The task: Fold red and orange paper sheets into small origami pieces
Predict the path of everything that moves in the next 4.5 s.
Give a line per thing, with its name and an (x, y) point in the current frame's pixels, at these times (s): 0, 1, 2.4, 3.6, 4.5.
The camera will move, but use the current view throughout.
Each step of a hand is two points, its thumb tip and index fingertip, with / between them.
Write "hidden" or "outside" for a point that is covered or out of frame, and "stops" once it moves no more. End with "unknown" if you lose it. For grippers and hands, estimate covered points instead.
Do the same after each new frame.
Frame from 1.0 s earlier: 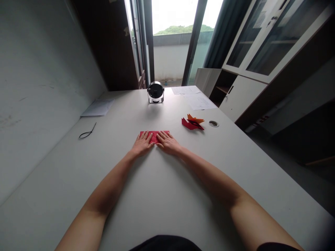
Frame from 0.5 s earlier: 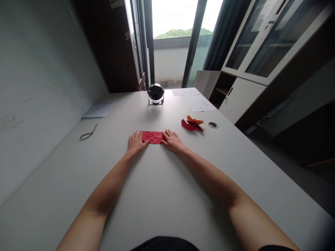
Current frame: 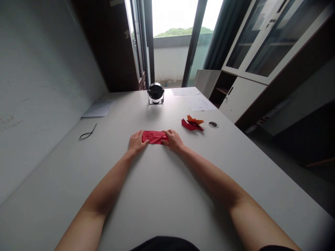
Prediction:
red origami paper sheet: (154, 137) (153, 138) (158, 144) (156, 144) (152, 137)
left hand: (148, 140)/(144, 131) (147, 139)/(145, 133) (149, 136)/(148, 129) (146, 134)/(143, 133) (144, 131)/(145, 133)
right hand: (162, 140)/(163, 131) (158, 141)/(158, 137) (163, 138)/(158, 134) (160, 141)/(159, 140) (161, 140)/(164, 140)

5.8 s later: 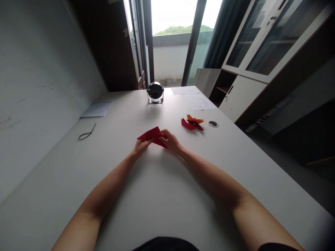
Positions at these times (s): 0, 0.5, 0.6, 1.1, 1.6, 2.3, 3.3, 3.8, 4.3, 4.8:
red origami paper sheet: (153, 136) (152, 134) (152, 134) (157, 140) (157, 141) (158, 143) (158, 143) (159, 143) (159, 144) (159, 147)
right hand: (161, 138)/(160, 136) (160, 137)/(165, 141) (160, 137)/(165, 141) (161, 136)/(162, 139) (161, 136)/(162, 138) (162, 135)/(162, 138) (162, 136)/(163, 138) (162, 136)/(163, 139) (161, 137)/(163, 139) (160, 138)/(162, 141)

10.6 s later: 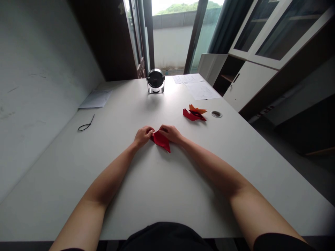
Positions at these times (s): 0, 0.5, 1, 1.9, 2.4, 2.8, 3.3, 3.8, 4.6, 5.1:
red origami paper sheet: (161, 140) (161, 140) (161, 141) (161, 140) (161, 141) (161, 139) (162, 135) (163, 134) (165, 130) (162, 128)
right hand: (160, 132)/(161, 133) (160, 132)/(160, 133) (160, 131)/(160, 133) (160, 132)/(160, 133) (160, 132)/(161, 133) (161, 129)/(162, 131) (163, 126)/(164, 129) (163, 125)/(164, 129) (168, 121)/(167, 125) (166, 123)/(165, 125)

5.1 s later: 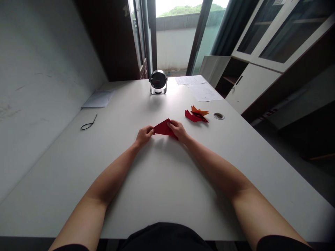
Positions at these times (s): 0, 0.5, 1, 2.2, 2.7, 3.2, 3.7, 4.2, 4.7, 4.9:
right hand: (168, 123)/(167, 125) (166, 126)/(164, 125) (165, 127)/(164, 128) (164, 130)/(166, 133) stops

